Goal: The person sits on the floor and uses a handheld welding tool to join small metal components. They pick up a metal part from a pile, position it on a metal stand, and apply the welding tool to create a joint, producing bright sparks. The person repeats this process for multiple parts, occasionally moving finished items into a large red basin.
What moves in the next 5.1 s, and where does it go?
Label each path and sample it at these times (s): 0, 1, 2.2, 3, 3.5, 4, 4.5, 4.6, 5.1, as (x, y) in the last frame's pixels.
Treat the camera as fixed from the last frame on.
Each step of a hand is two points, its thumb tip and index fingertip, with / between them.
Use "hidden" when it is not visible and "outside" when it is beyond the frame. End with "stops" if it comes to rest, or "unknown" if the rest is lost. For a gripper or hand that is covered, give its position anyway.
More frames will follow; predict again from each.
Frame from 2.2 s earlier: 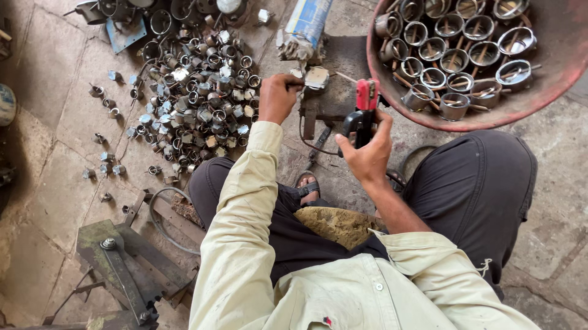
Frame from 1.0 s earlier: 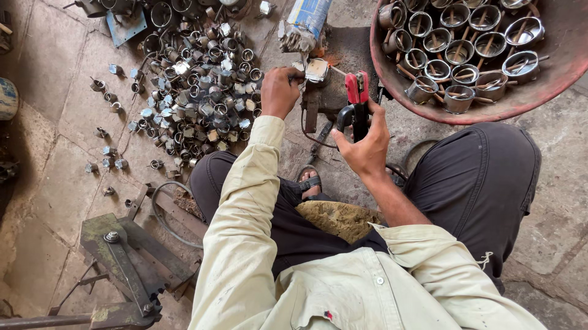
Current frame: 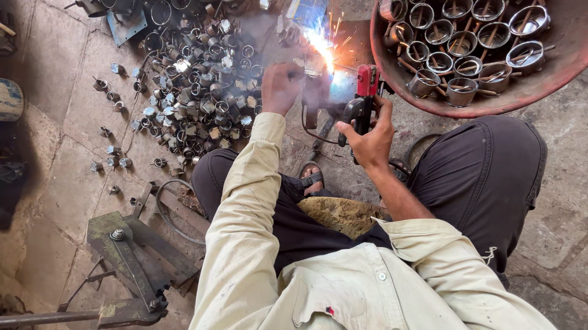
red and black welding electrode holder: (363, 100) (362, 99) (361, 103) (364, 101) (359, 100) (357, 101) (372, 95) (375, 96) (388, 93)
left hand: (302, 78)/(301, 73) (295, 75)/(301, 72) (296, 76)/(300, 72) (295, 75)/(298, 71) (295, 75)/(300, 72) (294, 75)/(300, 73) (293, 76)/(298, 73) (297, 78)/(300, 71) (291, 76)/(289, 70)
right hand: (341, 123)/(370, 99) (339, 123)/(369, 98) (338, 125)/(366, 103) (341, 124)/(371, 100) (336, 124)/(365, 100) (334, 123)/(363, 100) (347, 117)/(380, 94) (349, 116)/(383, 91) (361, 109)/(395, 92)

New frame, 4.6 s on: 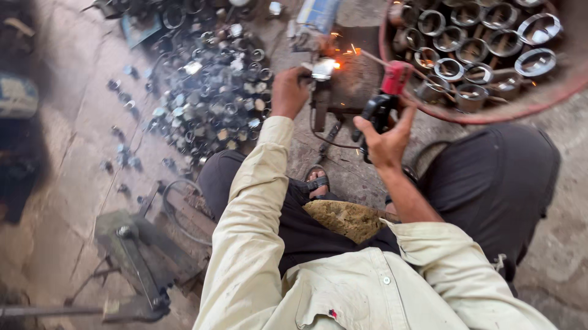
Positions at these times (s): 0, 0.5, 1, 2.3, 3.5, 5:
red and black welding electrode holder: (385, 99) (399, 96) (504, 96) (411, 100) (376, 112) (372, 109)
small metal cup with rod: (401, 16) (401, 16) (401, 16) (333, 83) stops
left hand: (307, 79)/(310, 72) (301, 77)/(299, 71) (309, 67)/(319, 43) (318, 78)/(314, 79) (319, 87)/(322, 80) (316, 84)/(320, 80)
right hand: (359, 119)/(394, 94) (371, 112)/(406, 95) (522, 97)/(491, 89) (402, 110)/(408, 94) (353, 140)/(390, 104) (351, 137)/(387, 99)

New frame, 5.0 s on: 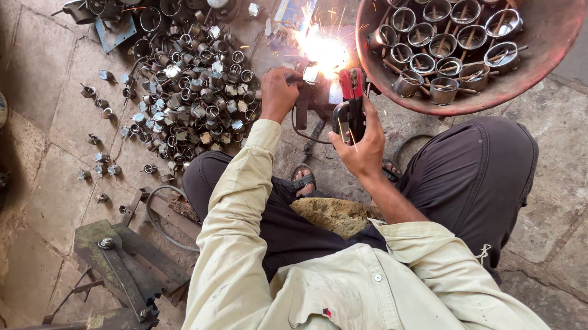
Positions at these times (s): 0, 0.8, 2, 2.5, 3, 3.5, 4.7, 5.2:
red and black welding electrode holder: (351, 103) (354, 102) (355, 103) (354, 105) (376, 98) (410, 88) (441, 86) (453, 84)
small metal cup with rod: (311, 74) (312, 73) (312, 74) (313, 73) (314, 75) (317, 80) (274, 71) hidden
left hand: (296, 81)/(299, 77) (297, 81)/(299, 77) (298, 81)/(301, 77) (298, 82)/(302, 77) (298, 84)/(299, 76) (296, 87)/(303, 80) (251, 86)/(252, 70) (358, 67)/(376, 54)
right hand: (332, 132)/(364, 92) (333, 132)/(365, 97) (333, 134)/(364, 98) (331, 133)/(362, 101) (351, 122)/(390, 91) (378, 112)/(420, 85) (417, 100)/(454, 79) (426, 96)/(460, 80)

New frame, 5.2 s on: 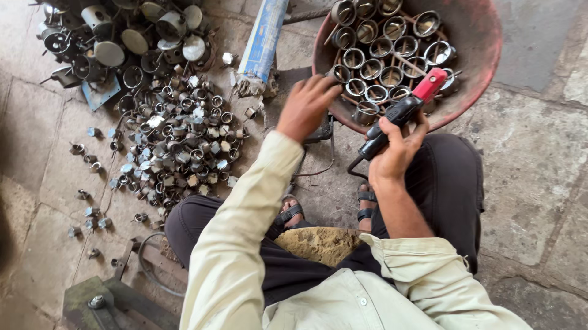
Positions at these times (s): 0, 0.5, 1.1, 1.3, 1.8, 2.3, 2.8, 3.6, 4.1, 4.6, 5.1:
red and black welding electrode holder: (407, 108) (407, 109) (349, 125) (334, 130) (325, 131) (315, 135) stops
small metal cup with rod: (339, 75) (309, 96) (280, 115) (280, 114) (282, 113) (278, 113) stops
left hand: (322, 100)/(336, 87) (335, 85)/(344, 74) (268, 121)/(267, 117) (267, 121)/(270, 114) (264, 118)/(263, 112) stops
right hand: (384, 121)/(414, 103) (387, 119)/(412, 104) (332, 142)/(356, 119) (316, 151)/(341, 121) (306, 155)/(336, 126) (298, 162)/(322, 129) stops

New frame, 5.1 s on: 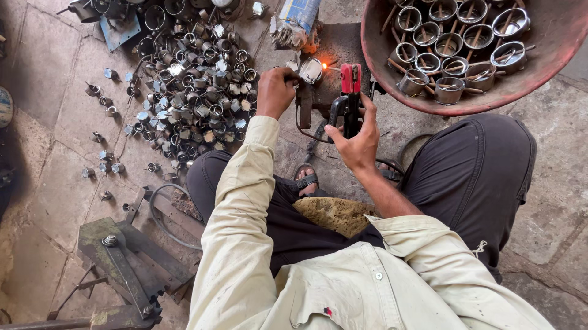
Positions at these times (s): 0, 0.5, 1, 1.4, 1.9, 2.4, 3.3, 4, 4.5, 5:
red and black welding electrode holder: (349, 98) (348, 98) (355, 96) (356, 94) (399, 85) (510, 84) (492, 80) (379, 95) (366, 100) (354, 100)
small metal cup with rod: (311, 71) (310, 70) (310, 72) (309, 71) (305, 87) hidden hidden hidden hidden hidden
small metal cup with rod: (413, 82) (413, 82) (413, 82) (413, 82) (413, 82) (413, 82) (383, 62) (324, 77) (324, 75) (321, 73)
left hand: (291, 79)/(297, 76) (291, 80)/(297, 76) (290, 82)/(294, 77) (291, 82)/(294, 79) (300, 86)/(290, 86) (356, 76)/(372, 63) (372, 57)/(367, 51) (305, 84)/(309, 77) (295, 78)/(296, 73) (295, 86)/(300, 79)
right hand: (329, 126)/(360, 92) (327, 127)/(358, 93) (332, 126)/(366, 91) (334, 123)/(368, 90) (370, 105)/(413, 81) (489, 91)/(529, 80) (472, 89)/(503, 76) (355, 114)/(387, 90) (343, 122)/(377, 94) (331, 127)/(364, 95)

